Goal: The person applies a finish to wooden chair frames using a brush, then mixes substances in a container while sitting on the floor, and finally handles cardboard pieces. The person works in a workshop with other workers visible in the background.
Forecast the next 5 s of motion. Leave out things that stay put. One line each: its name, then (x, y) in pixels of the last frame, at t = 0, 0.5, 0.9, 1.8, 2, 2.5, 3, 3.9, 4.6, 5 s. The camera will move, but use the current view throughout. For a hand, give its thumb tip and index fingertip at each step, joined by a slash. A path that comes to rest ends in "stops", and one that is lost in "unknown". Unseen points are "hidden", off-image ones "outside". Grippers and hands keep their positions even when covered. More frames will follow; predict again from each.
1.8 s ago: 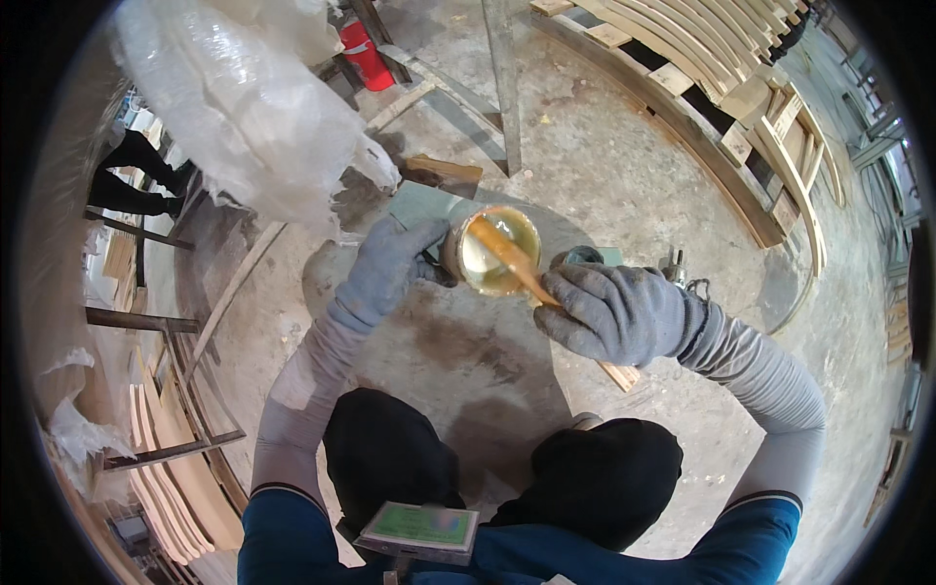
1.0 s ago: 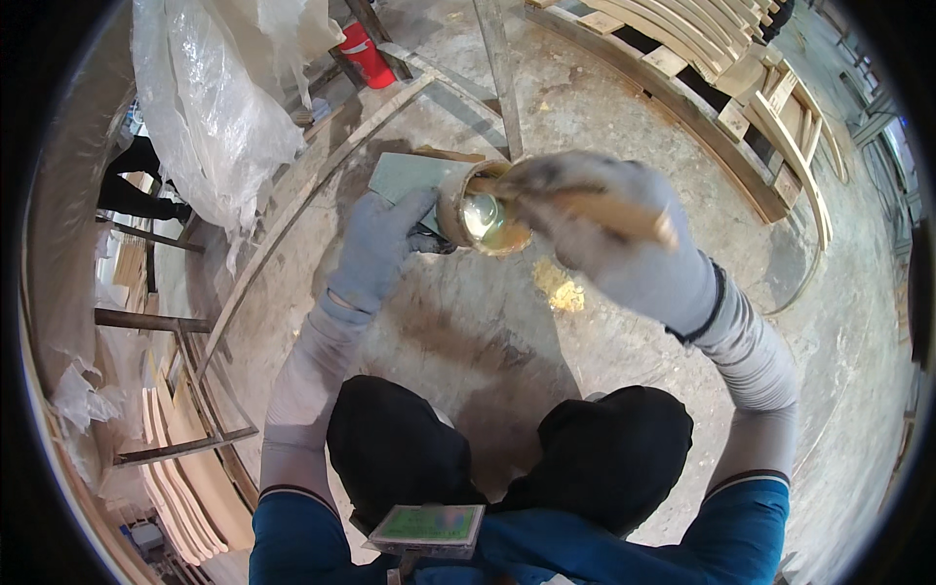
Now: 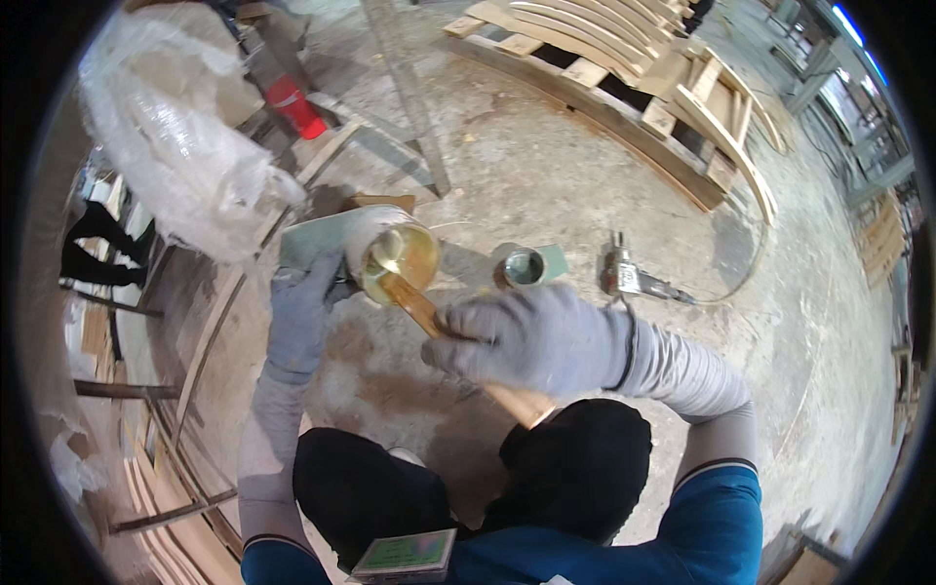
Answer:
yellow-stained glue cup with green base: (383, 256) (378, 226) (356, 226) (361, 226) (360, 209) (368, 206) (400, 218) (396, 217) (446, 167) (497, 83)
flat wooden stirring stick: (453, 339) (465, 314) (489, 277) (501, 288) (562, 253) (440, 323) (491, 285) (482, 348) (565, 254) (576, 206)
left hand: (337, 255)/(342, 236) (330, 233)/(340, 215) (313, 235)/(324, 218) (307, 247)/(315, 226) (294, 242)/(296, 215) (305, 242)/(308, 213) (356, 227)/(365, 213) (333, 234)/(335, 204) (388, 165)/(400, 130) (449, 91)/(451, 73)
right hand: (488, 347)/(444, 333) (506, 335)/(471, 325) (500, 323)/(464, 304) (516, 320)/(499, 292) (526, 311)/(524, 268) (476, 357)/(452, 324) (525, 304)/(509, 270) (506, 373)/(481, 342) (585, 281)/(566, 269) (579, 240)/(581, 210)

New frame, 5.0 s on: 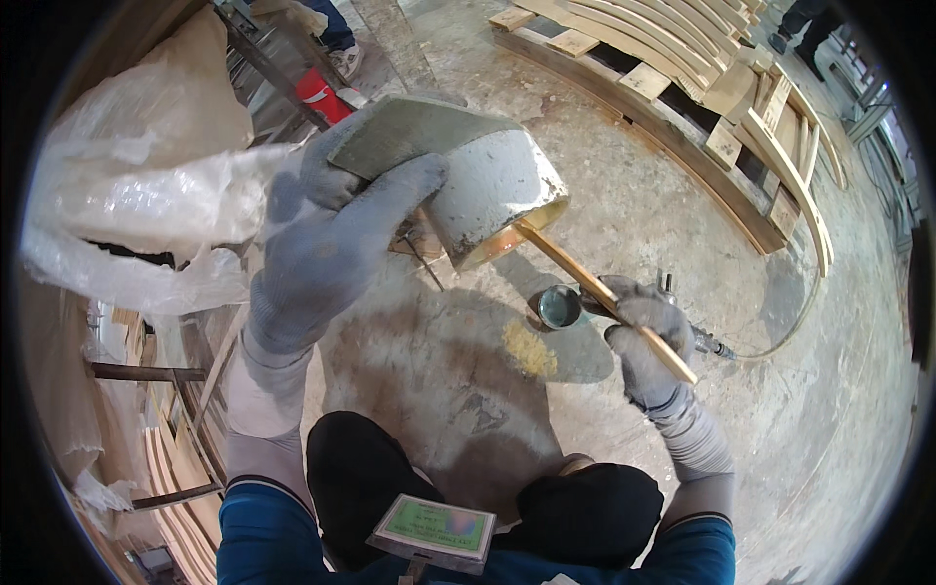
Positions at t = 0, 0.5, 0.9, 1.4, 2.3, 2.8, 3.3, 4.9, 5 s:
yellow-stained glue cup with green base: (483, 187) (532, 173) (528, 210) (486, 304) (493, 324) stops
flat wooden stirring stick: (607, 297) (573, 279) (587, 315) (487, 215) (395, 210) (417, 214) (428, 209) (427, 203) (421, 206)
small brown mixing board: (411, 241) (411, 241) (411, 241) (411, 241) (381, 232) (407, 241) stops
T-shaped metal scraper: (424, 263) (424, 263) (424, 263) (424, 263) (424, 263) (424, 263) (367, 221) (365, 212) (368, 212)
left hand: (431, 166)/(439, 131) (474, 165)/(480, 144) (475, 215)/(469, 192) (469, 320)/(472, 312) (354, 249)/(352, 251) (382, 276)/(384, 277) (448, 273)/(432, 277) (399, 259)/(397, 248) (398, 258)/(396, 247)
right hand: (603, 340)/(612, 304) (606, 299)/(592, 284) (630, 352)/(615, 334) (504, 207)/(505, 198) (403, 210)/(405, 208) (415, 210)/(421, 208) (416, 207)/(423, 208) (411, 200)/(422, 193) (410, 200)/(421, 193)

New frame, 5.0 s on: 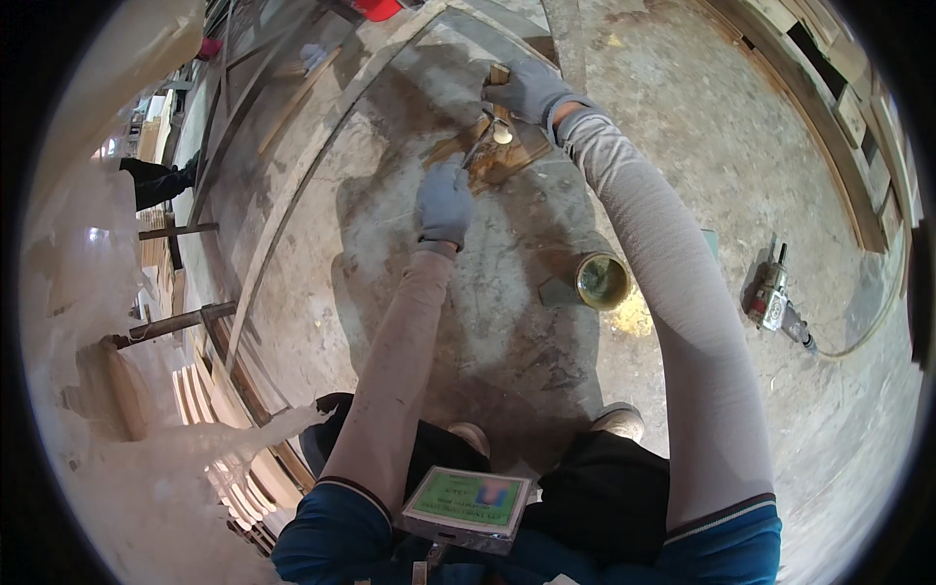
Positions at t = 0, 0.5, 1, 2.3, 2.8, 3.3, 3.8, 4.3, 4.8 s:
flat wooden stirring stick: (500, 102) (506, 104) (512, 100) (528, 111) (542, 127) (527, 159) (568, 130) (585, 125) (568, 135)
T-shaped metal scraper: (477, 146) (483, 151) (488, 128) (488, 144) (481, 153) (475, 163) (467, 162) stops
left hand: (465, 170)/(462, 154) (473, 178)/(470, 163) (465, 145)/(462, 145) (472, 152)/(470, 148) (467, 172)/(465, 169) (473, 176)/(469, 172) (455, 174)/(450, 162) (444, 185)/(445, 169) (446, 187)/(449, 172)
right hand: (486, 94)/(499, 86) (491, 90)/(506, 86) (492, 88)/(515, 86) (520, 109)/(530, 103) (531, 122)/(542, 115) (515, 172)/(533, 147) (608, 103)/(589, 114) (612, 100)/(601, 113) (592, 115)/(586, 132)

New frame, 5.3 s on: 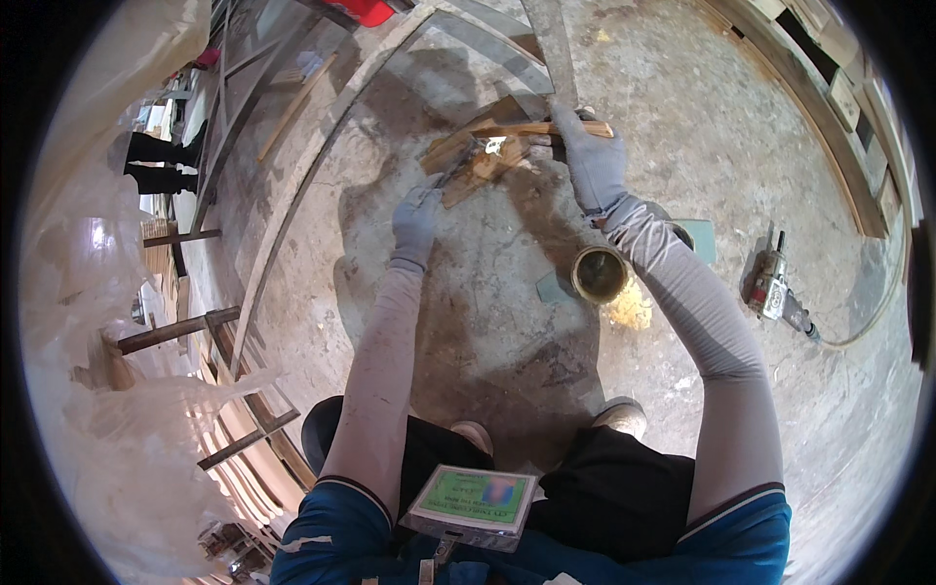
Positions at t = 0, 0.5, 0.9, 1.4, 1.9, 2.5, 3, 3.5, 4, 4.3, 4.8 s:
white tape-roll cup with green base: (680, 241) (680, 241) (680, 241) (680, 241) (680, 241) (680, 241) (680, 241) (680, 241) (702, 276) (701, 298) (766, 441)
flat wooden stirring stick: (544, 129) (543, 125) (538, 127) (541, 125) (531, 146) (565, 138) (556, 186) (747, 222) (819, 386) (809, 440) (712, 437)
T-shaped metal scraper: (450, 170) (443, 169) (443, 169) (444, 167) (424, 183) (442, 190) (430, 201) (428, 217) stops
left hand: (437, 192)/(440, 177) (431, 193)/(439, 191) (431, 191)/(438, 188) (433, 192)/(437, 183) (428, 210)/(431, 204) (442, 218)/(445, 216) (416, 223)/(416, 217) (531, 206)/(526, 190) (697, 248)/(686, 203) (694, 253)/(683, 226) (736, 316)/(728, 300)
right hand: (557, 106)/(550, 117) (563, 99)/(555, 112) (563, 98)/(545, 103) (551, 101)/(547, 112) (545, 133)/(540, 133) (575, 137)/(574, 132) (570, 211)/(554, 195) (778, 237)/(771, 219) (831, 422)/(833, 402) (815, 472)/(818, 454) (696, 468)/(703, 452)

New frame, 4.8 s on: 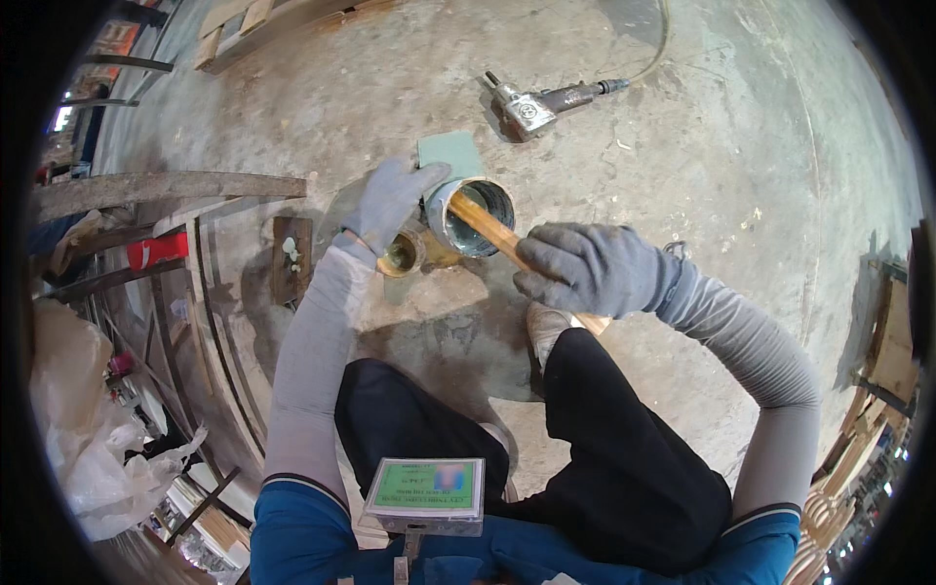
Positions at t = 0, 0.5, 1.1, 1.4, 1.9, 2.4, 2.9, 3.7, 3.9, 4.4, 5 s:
white tape-roll cup with green base: (468, 211) (435, 188) (437, 210) (416, 218) (395, 212) (390, 197) (360, 184) (349, 191) (341, 196) (343, 193) (329, 180)
flat wooden stirring stick: (524, 254) (541, 255) (504, 298) (534, 293) (503, 319) (518, 268) (527, 237) (493, 291) (480, 305) (495, 296) (531, 305)
left hand: (443, 172)/(443, 169) (382, 194)/(379, 174) (373, 193)/(378, 175) (358, 199)/(362, 181) (345, 209)/(337, 193) (335, 212)/(329, 194) (317, 219)/(300, 199) (306, 227)/(290, 202) (297, 231)/(283, 210) (295, 234)/(272, 212) (276, 237)/(265, 210)
right hand: (560, 287)/(525, 273) (545, 283)/(542, 247) (526, 326)/(484, 297) (552, 336)/(507, 307) (543, 339)/(499, 320) (555, 320)/(504, 301) (540, 289)/(531, 255) (530, 336)/(485, 323) (521, 347)/(472, 334) (536, 323)/(484, 314) (538, 342)/(523, 310)

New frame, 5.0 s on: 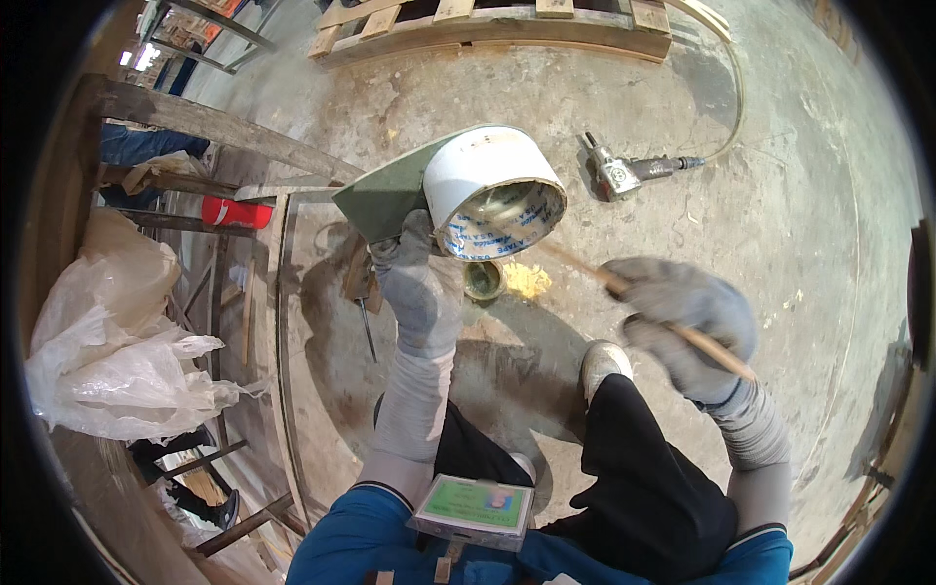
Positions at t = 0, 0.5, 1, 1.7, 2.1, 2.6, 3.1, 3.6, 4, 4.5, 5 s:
white tape-roll cup with green base: (487, 192) (484, 192) (490, 233) (470, 229) (476, 209) (474, 204) (457, 168) (462, 221) stops
flat wooden stirring stick: (643, 304) (538, 298) (574, 305) (593, 282) (569, 281) (593, 277) (583, 217) (539, 189) (379, 225) (370, 227) (355, 234)
T-shaped metal scraper: (367, 328) (367, 328) (367, 328) (367, 328) (367, 328) (367, 328) (367, 328) (367, 328) (355, 317) (342, 292) (334, 288)
left hand: (414, 226)/(406, 201) (417, 221)/(405, 197) (438, 222)/(420, 185) (400, 224)/(370, 191) (404, 215)/(379, 188) (397, 220)/(367, 200) (408, 195)/(384, 183) (443, 230)/(442, 227) (371, 333)/(365, 338) (365, 321)/(361, 314) (358, 305)/(351, 298)
right hand: (643, 332)/(639, 306) (571, 361)/(563, 309) (599, 350)/(592, 310) (626, 307)/(625, 281) (606, 301)/(604, 280) (628, 293)/(626, 276) (625, 243)/(615, 232) (571, 177)/(560, 171) (379, 202)/(386, 210) (355, 210)/(367, 213) (344, 231)/(359, 224)

